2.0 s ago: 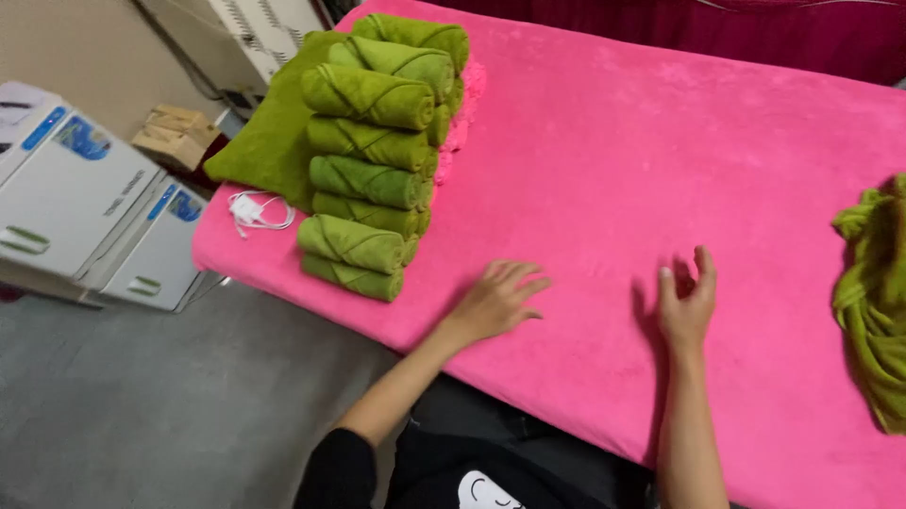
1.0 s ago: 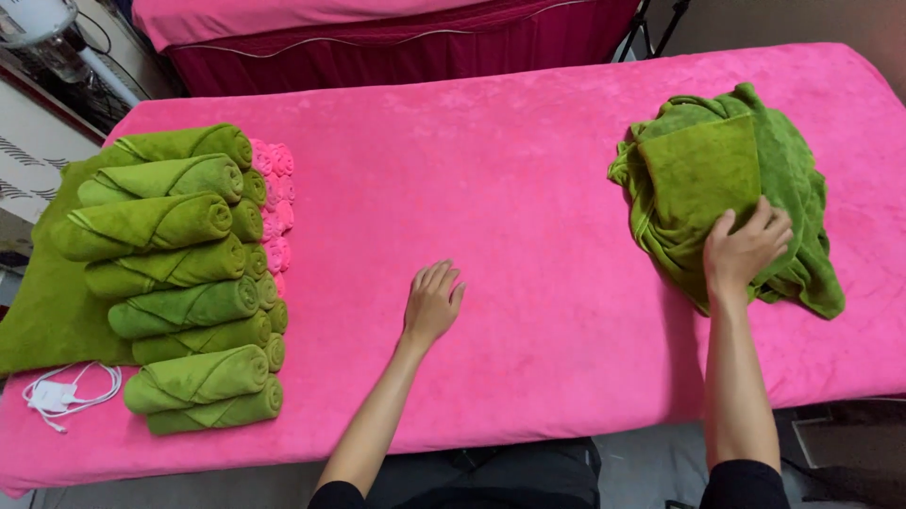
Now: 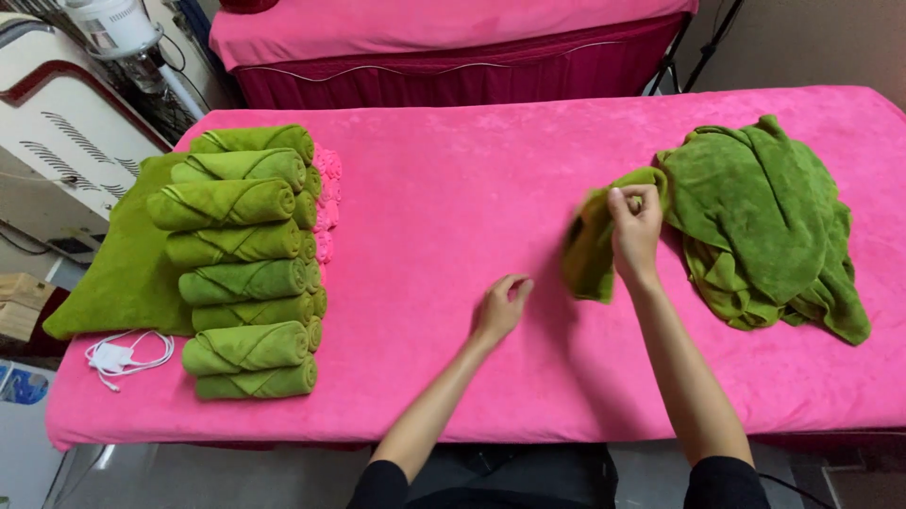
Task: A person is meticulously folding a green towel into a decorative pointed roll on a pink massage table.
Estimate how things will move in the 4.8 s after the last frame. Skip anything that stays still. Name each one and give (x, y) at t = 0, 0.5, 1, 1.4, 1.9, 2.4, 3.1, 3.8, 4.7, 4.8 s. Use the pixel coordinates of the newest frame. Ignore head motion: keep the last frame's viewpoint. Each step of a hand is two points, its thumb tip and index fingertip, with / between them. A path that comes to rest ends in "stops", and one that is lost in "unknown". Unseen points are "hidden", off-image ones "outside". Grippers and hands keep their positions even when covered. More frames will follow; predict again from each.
green towel: (597, 233) (526, 212) (480, 307) (477, 316) (476, 312) (488, 320) (487, 313) (495, 65) (514, 315) (512, 312)
left hand: (531, 283)/(530, 279) (488, 178)/(472, 162) (411, 301)/(402, 283) (444, 248)/(437, 231) (414, 246)/(430, 228) (429, 263)/(423, 256) (412, 232)/(411, 230) (326, 51)/(329, 69) (404, 379)/(397, 396) (413, 319)/(416, 319)
right hand: (615, 193)/(622, 192) (591, 172)/(611, 153) (513, 386)/(509, 364) (507, 254)/(509, 242) (507, 229)/(508, 224) (563, 271)/(574, 262) (551, 237)/(562, 241) (831, 28)/(804, 19) (660, 404)/(653, 410) (619, 336)/(618, 339)

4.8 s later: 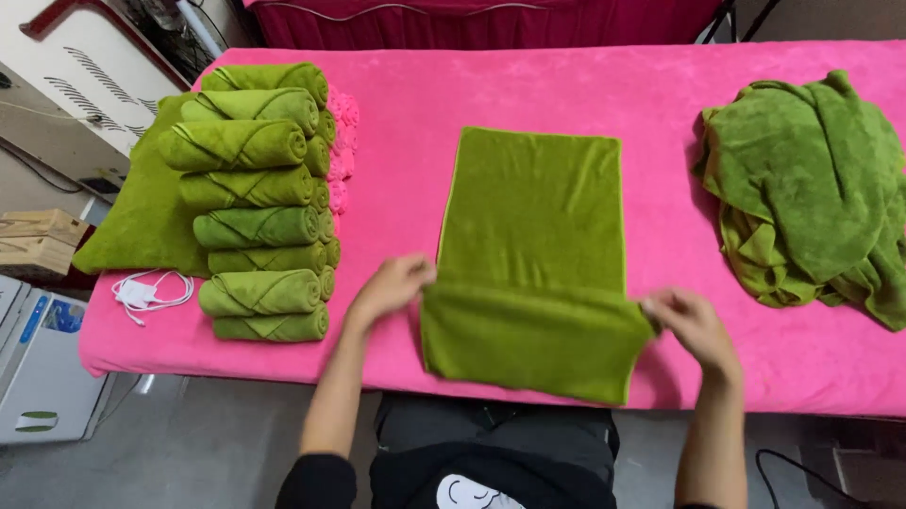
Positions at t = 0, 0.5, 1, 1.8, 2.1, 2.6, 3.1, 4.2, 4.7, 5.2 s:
green towel: (532, 276) (529, 239) (528, 235) (555, 157) (565, 127) (571, 214) (569, 271) (517, 245) (522, 235) (526, 224)
left hand: (431, 277)/(434, 277) (455, 162)/(455, 162) (479, 154)/(477, 149) (459, 73)/(455, 58) (438, 60)/(436, 53) (418, 131)/(413, 120) (370, 199)/(356, 198) (448, 151)/(448, 150) (518, 186)/(512, 169) (505, 213)/(500, 196)
right hand: (642, 307)/(641, 309) (613, 178)/(618, 176) (593, 153)/(598, 149) (695, 70)/(710, 64) (763, 80)/(783, 77) (803, 146)/(824, 152) (823, 227)/(863, 233) (595, 155)/(592, 151) (531, 181)/(532, 168) (528, 215)/(532, 199)

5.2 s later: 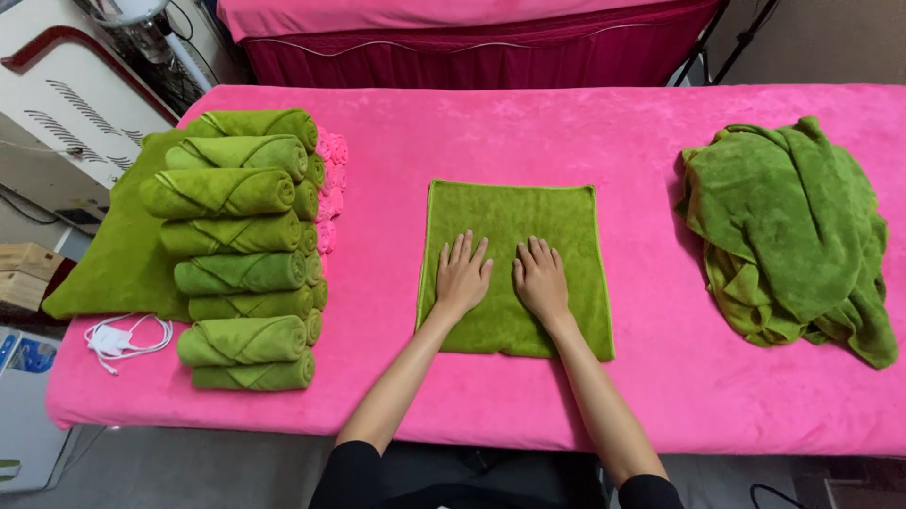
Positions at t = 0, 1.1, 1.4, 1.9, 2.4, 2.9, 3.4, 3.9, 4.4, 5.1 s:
left hand: (492, 259)/(485, 239) (415, 352)/(428, 348) (406, 361)/(423, 353) (478, 368)/(480, 355) (450, 366)/(448, 351) (413, 368)/(432, 364) (480, 369)/(479, 364) (483, 373)/(478, 366) (522, 375)/(523, 359) (515, 375)/(513, 367)
right hand: (514, 259)/(518, 243) (598, 358)/(591, 355) (604, 364)/(593, 368) (502, 367)/(499, 360) (502, 365)/(501, 362) (507, 365)/(505, 365) (505, 369)/(506, 368) (544, 371)/(546, 367) (557, 372)/(554, 369) (555, 374)/(557, 369)

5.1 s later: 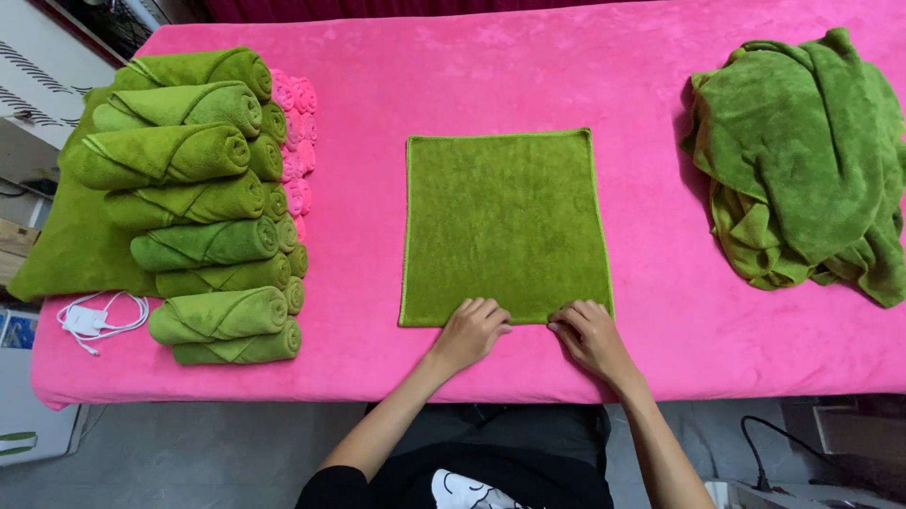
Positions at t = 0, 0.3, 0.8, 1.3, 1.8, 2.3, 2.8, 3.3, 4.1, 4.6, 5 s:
left hand: (511, 328)/(508, 320) (461, 326)/(458, 319) (440, 328)/(437, 326) (438, 327)/(436, 326) (438, 328)/(436, 327) (438, 330)/(436, 326) (482, 326)/(480, 316) (481, 329)/(475, 322) (485, 274)/(469, 247) (469, 263)/(454, 238) (475, 236)/(460, 210)
right hand: (551, 326)/(552, 321) (549, 325)/(550, 321) (470, 331)/(469, 320) (530, 324)/(530, 323) (562, 320)/(563, 318) (569, 325)/(570, 319) (544, 326)/(547, 322) (587, 328)/(586, 324) (507, 290)/(515, 261) (537, 276)/(553, 253) (541, 240)/(551, 216)

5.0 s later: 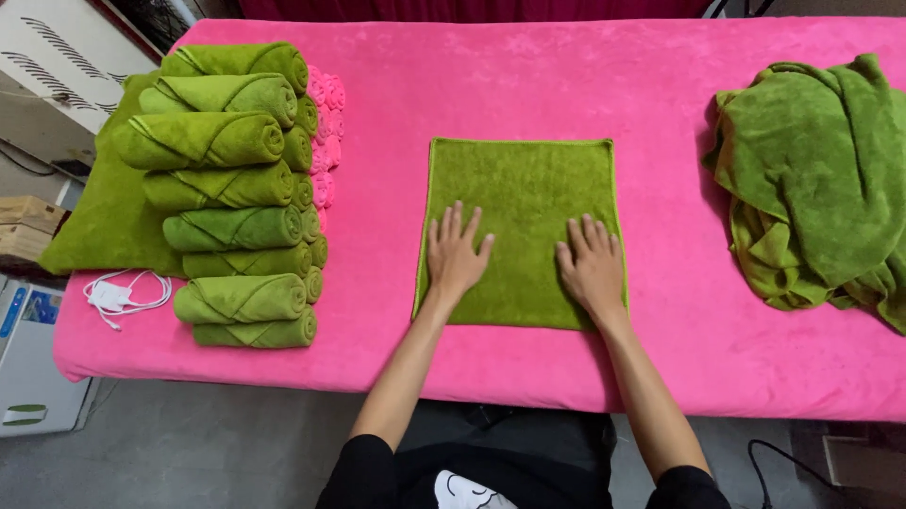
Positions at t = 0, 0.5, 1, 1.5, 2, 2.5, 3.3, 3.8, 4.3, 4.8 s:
left hand: (494, 236)/(480, 210) (497, 210)/(488, 183) (501, 183)/(498, 150) (506, 170)/(495, 144) (480, 152)/(462, 135) (458, 141)/(431, 134) (442, 135)/(439, 148) (442, 128)/(440, 140) (457, 125)/(457, 132) (458, 119)/(456, 127)
right hand: (559, 244)/(569, 221) (515, 206)/(520, 184) (526, 181)/(531, 158) (508, 165)/(514, 146) (548, 153)/(564, 136) (548, 155)/(564, 137) (487, 119)/(502, 102) (462, 176)/(459, 188) (418, 205)/(413, 217) (427, 215)/(414, 229)

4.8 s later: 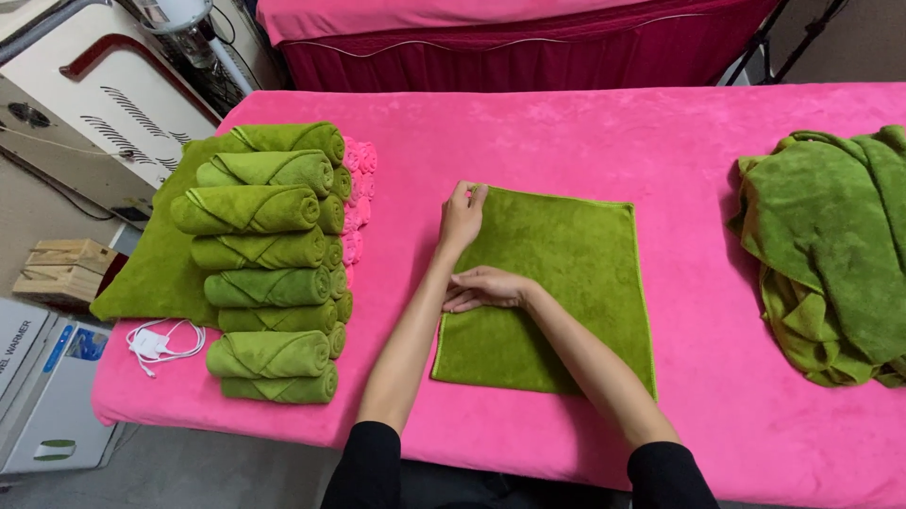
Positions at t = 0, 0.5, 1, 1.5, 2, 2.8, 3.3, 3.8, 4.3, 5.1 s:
green towel: (546, 290) (545, 294) (550, 306) (551, 308) (553, 308) (558, 308) (562, 302) stops
left hand: (482, 186)/(480, 192) (495, 194)/(492, 199) (545, 241)/(538, 237) (563, 296)/(564, 299) (570, 308)/(572, 310) (496, 327)/(483, 312) (548, 301)/(536, 308) (539, 297)/(528, 299) (499, 337)/(496, 309) (477, 309)/(483, 302)
right hand: (450, 277)/(436, 290) (504, 239)/(495, 246) (573, 204)/(563, 205) (587, 202)/(578, 198) (592, 204)/(589, 196) (555, 212)/(559, 194) (555, 214)/(549, 199) (524, 234)/(540, 206) (501, 256)/(511, 225) (520, 239)/(526, 216)

